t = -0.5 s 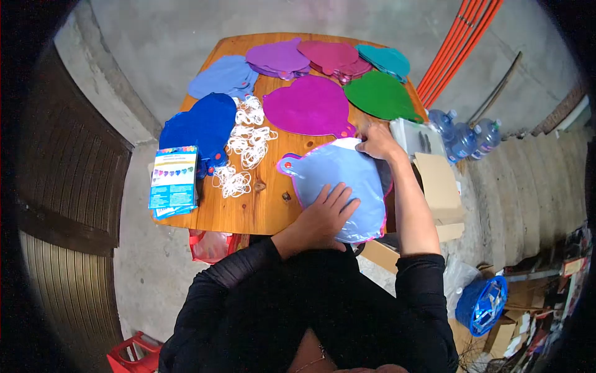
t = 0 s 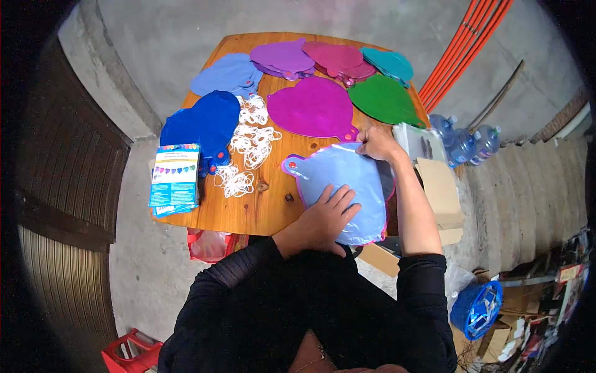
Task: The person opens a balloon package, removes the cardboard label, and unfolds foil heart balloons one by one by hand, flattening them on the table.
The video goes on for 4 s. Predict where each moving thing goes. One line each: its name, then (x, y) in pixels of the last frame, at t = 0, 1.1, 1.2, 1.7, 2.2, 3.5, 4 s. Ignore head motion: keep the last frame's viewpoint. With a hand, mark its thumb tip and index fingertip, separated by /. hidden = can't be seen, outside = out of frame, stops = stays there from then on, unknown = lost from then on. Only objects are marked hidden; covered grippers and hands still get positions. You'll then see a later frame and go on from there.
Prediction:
stack of foil heart balloons, light blue on top: (342, 191) (333, 175) (334, 175) (330, 177) (326, 182) stops
left hand: (340, 253)/(358, 206) (298, 164)/(295, 170) (296, 166)/(293, 171) (276, 157)/(277, 155) (295, 220)/(298, 209) (297, 202)/(293, 203) (296, 202)/(290, 205)
right hand: (359, 153)/(362, 150) (350, 201)/(359, 162) (337, 227)/(346, 184) (357, 216)/(359, 216) (343, 222)/(345, 220) (367, 213)/(389, 186) (369, 213)/(391, 185)

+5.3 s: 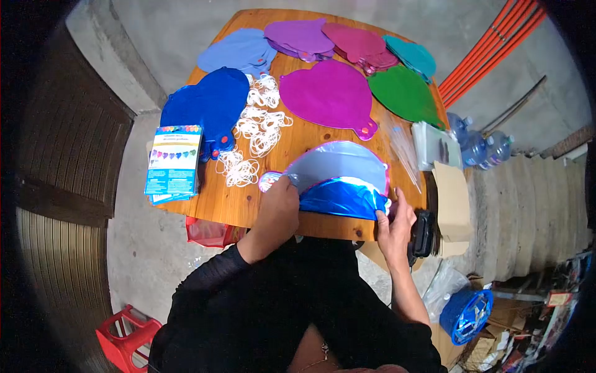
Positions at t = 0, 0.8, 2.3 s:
left hand: (291, 201)/(293, 197) (312, 204)/(305, 184) (341, 257)/(353, 214)
right hand: (376, 214)/(400, 191) (375, 216)/(395, 187) (310, 166)/(299, 155)

